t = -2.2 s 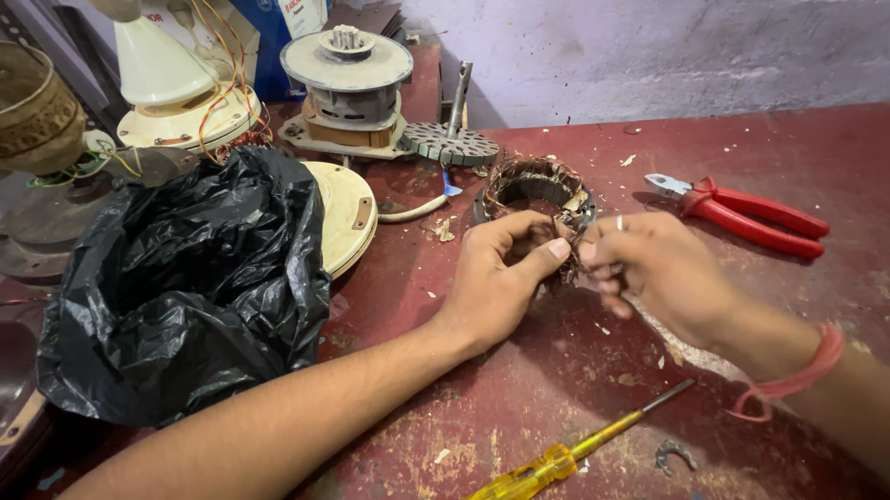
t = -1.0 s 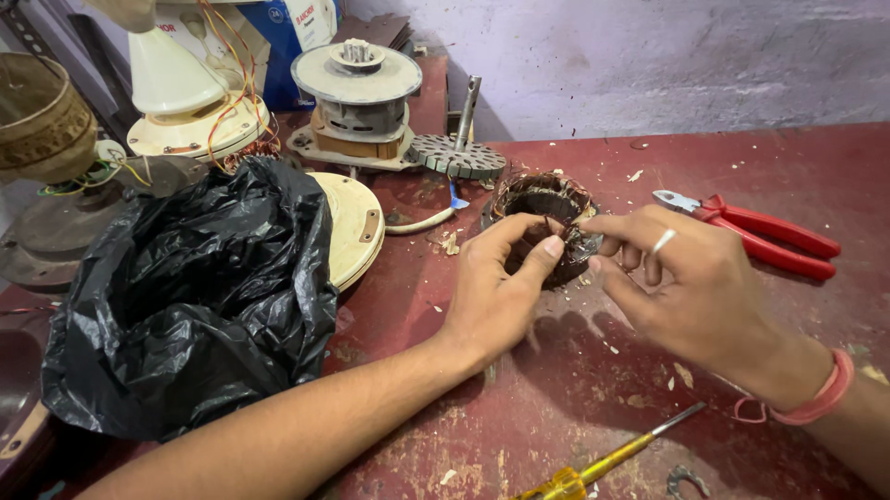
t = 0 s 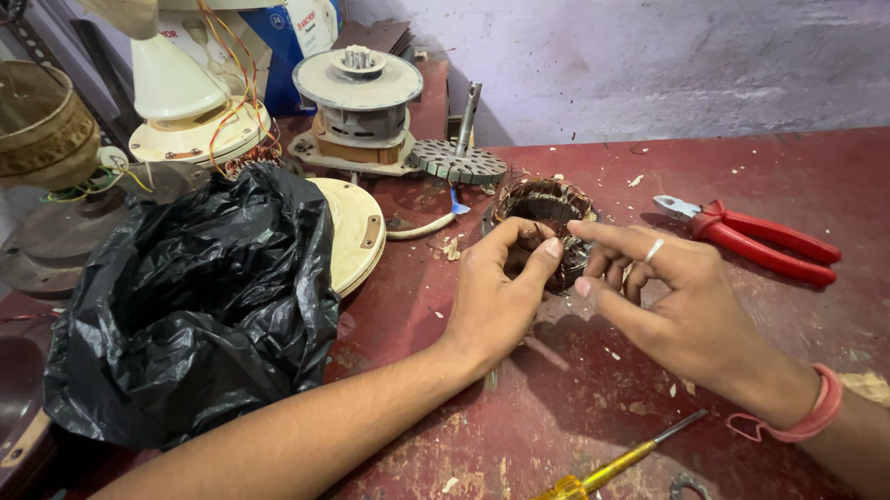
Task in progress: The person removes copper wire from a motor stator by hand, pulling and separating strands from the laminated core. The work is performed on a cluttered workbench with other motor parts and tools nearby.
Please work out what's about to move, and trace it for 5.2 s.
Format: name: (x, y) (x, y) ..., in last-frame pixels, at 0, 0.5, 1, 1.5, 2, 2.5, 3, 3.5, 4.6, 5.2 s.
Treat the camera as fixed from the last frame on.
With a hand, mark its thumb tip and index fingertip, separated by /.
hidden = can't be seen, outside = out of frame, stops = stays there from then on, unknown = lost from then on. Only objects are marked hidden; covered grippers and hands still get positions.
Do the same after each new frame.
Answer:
bunch of copper wire strands: (559, 256) (557, 258) (542, 251) (545, 256) (542, 253) (547, 253) (542, 249) (547, 250) (554, 263) (559, 265)
right hand: (588, 290)/(575, 225) (589, 296)/(576, 228) (593, 281)/(583, 229) (591, 287)/(578, 234) (593, 283)/(581, 233) (595, 279)/(580, 238) (584, 293)/(573, 253) (582, 290)/(575, 255) (598, 291)/(584, 239) (598, 277)/(590, 248)

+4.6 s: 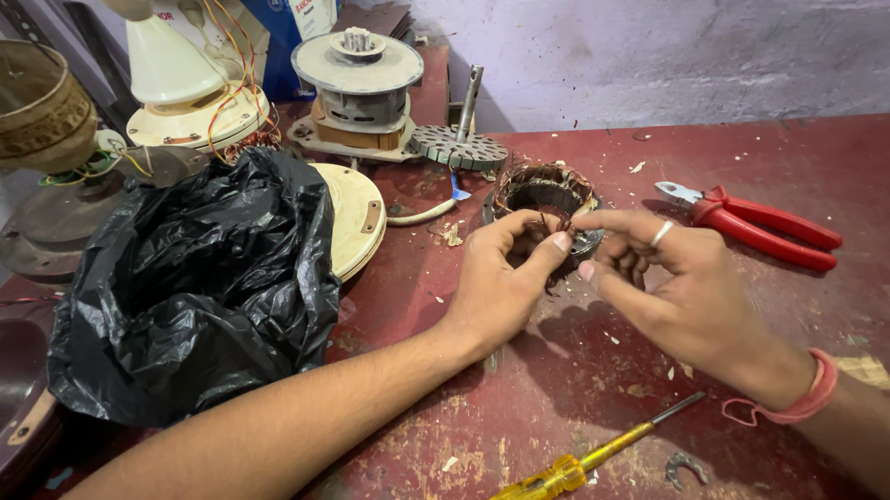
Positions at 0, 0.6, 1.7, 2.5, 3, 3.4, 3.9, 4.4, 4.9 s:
bunch of copper wire strands: (552, 247) (557, 250) (570, 259) (577, 270) (566, 263) (555, 251) (566, 261) (571, 263) (550, 246)
left hand: (562, 237)/(569, 238) (556, 236)/(562, 238) (576, 243)/(575, 252) (582, 258)/(579, 254) (574, 250)/(574, 254) (555, 233)/(557, 244) (569, 245)/(569, 247) (572, 245)/(572, 249) (537, 223)/(547, 230)
right hand: (595, 274)/(582, 224) (595, 261)/(587, 232) (608, 252)/(605, 264) (603, 256)/(597, 265) (598, 265)/(596, 265) (597, 261)/(594, 240) (601, 249)/(589, 243) (596, 239)/(593, 255) (581, 280)/(564, 247)

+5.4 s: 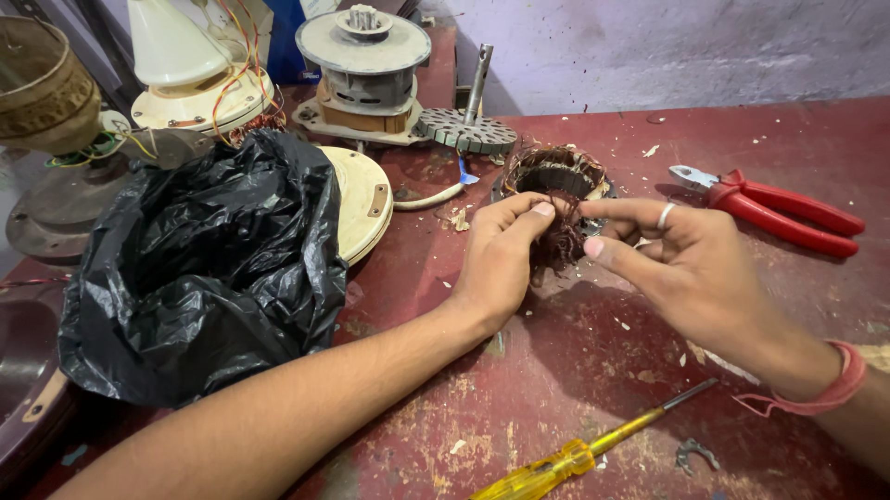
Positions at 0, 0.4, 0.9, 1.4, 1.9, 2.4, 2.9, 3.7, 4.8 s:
bunch of copper wire strands: (560, 235) (570, 239) (578, 247) (562, 228) (567, 227) (558, 215) (559, 212) (577, 224) (572, 223)
left hand: (546, 206)/(569, 216) (560, 212)/(579, 225) (578, 226)/(575, 247) (556, 201)/(565, 221) (568, 202)/(571, 223) (574, 205)/(568, 218) (574, 201)/(571, 213) (584, 213)/(577, 215) (578, 203)/(579, 218)
right hand: (600, 252)/(585, 214) (604, 235)/(596, 218) (606, 238)/(598, 231) (611, 232)/(603, 201) (608, 247)/(591, 196) (611, 245)/(595, 190) (612, 241)/(594, 191) (614, 224)/(604, 207) (612, 234)/(597, 202)

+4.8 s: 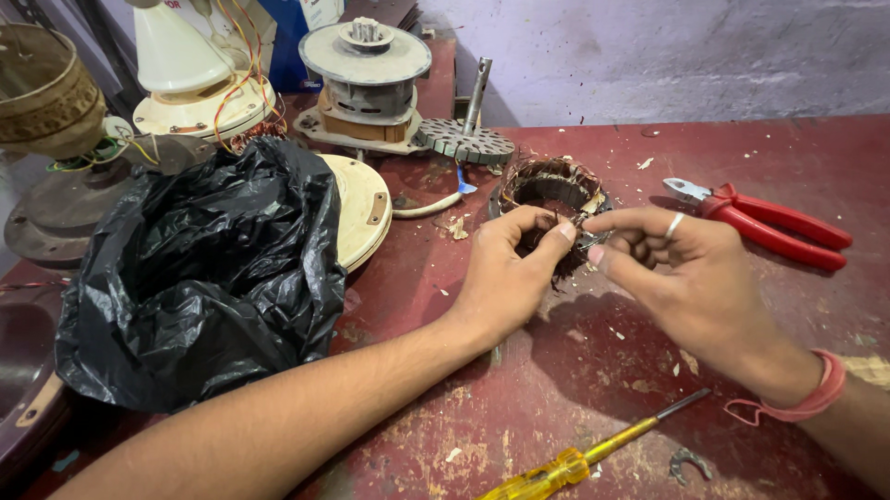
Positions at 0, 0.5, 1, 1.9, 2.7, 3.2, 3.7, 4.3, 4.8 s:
left hand: (569, 228)/(570, 241) (570, 229)/(569, 243) (565, 224)/(567, 241) (552, 216)/(564, 231) (553, 214)/(562, 228) (559, 216)/(566, 228) (560, 217)/(566, 229) (564, 221)/(566, 234) (581, 232)/(583, 247)
right hand: (601, 258)/(587, 227) (607, 254)/(591, 230) (610, 253)/(597, 233) (581, 278)/(569, 224) (590, 268)/(582, 202) (597, 263)/(584, 212) (595, 264)/(579, 215) (604, 260)/(585, 223) (610, 257)/(595, 235)

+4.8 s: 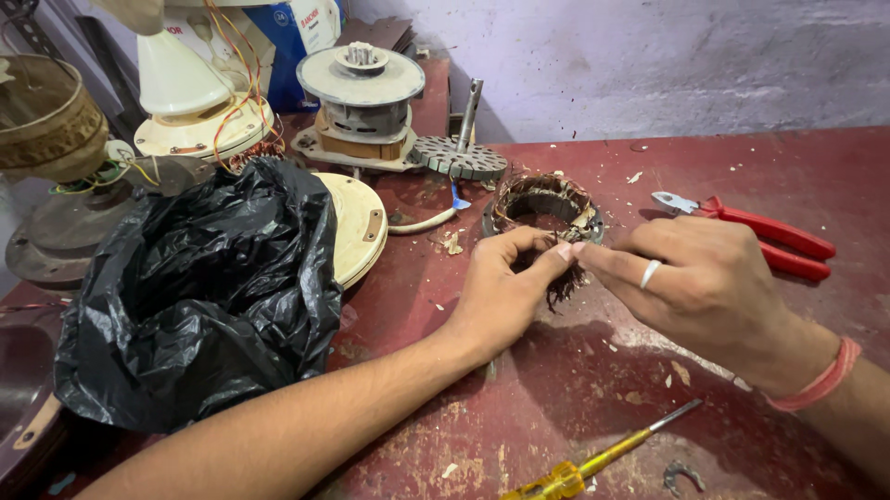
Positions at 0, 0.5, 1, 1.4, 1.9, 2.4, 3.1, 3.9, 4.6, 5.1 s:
bunch of copper wire strands: (565, 269) (567, 272) (564, 265) (558, 258) (550, 255) (551, 260) (551, 269) (546, 277) (549, 270) (550, 267)
left hand: (568, 249)/(571, 263) (570, 256)/(563, 272) (566, 247)/(560, 258) (556, 242)/(558, 250) (558, 242)/(553, 251) (559, 244)/(556, 251) (557, 244)/(556, 254) (549, 250)/(547, 261) (548, 243)/(551, 256) (548, 241)/(554, 249)
right hand: (596, 273)/(581, 252) (602, 268)/(588, 254) (595, 268)/(585, 252) (587, 280)/(569, 247) (570, 290)/(562, 251) (574, 278)/(561, 256) (569, 286)/(570, 289) (569, 287)/(563, 282) (569, 287)/(562, 280) (573, 281)/(565, 246)

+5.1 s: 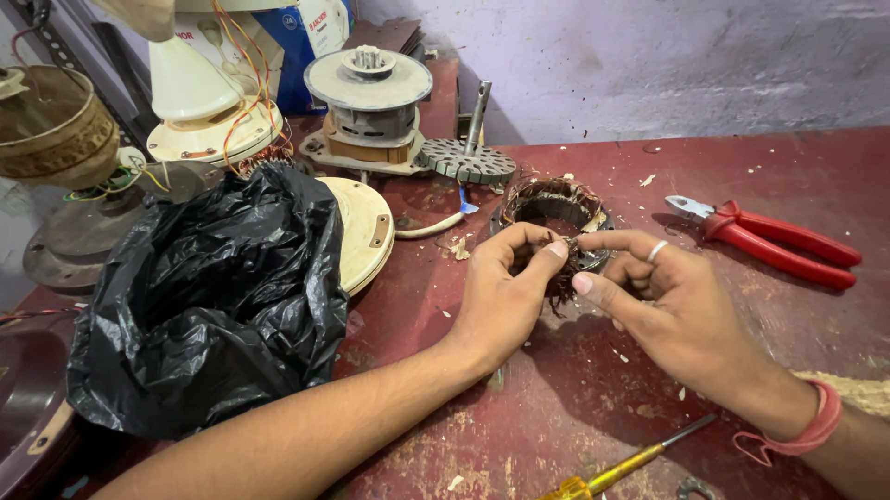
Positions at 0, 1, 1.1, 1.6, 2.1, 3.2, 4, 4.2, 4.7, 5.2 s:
left hand: (561, 245)/(566, 254) (562, 240)/(570, 249) (559, 239)/(568, 250) (551, 234)/(559, 246) (567, 245)/(563, 251) (563, 244)/(569, 249) (563, 239)/(570, 250) (568, 244)/(576, 250) (586, 254)/(585, 265) (571, 243)/(575, 252)
right hand: (586, 287)/(577, 251) (586, 282)/(581, 232) (585, 282)/(581, 232) (583, 281)/(579, 250) (585, 284)/(576, 239) (590, 282)/(582, 235) (595, 277)/(586, 236) (592, 281)/(582, 231) (600, 284)/(591, 249) (593, 277)/(588, 250)

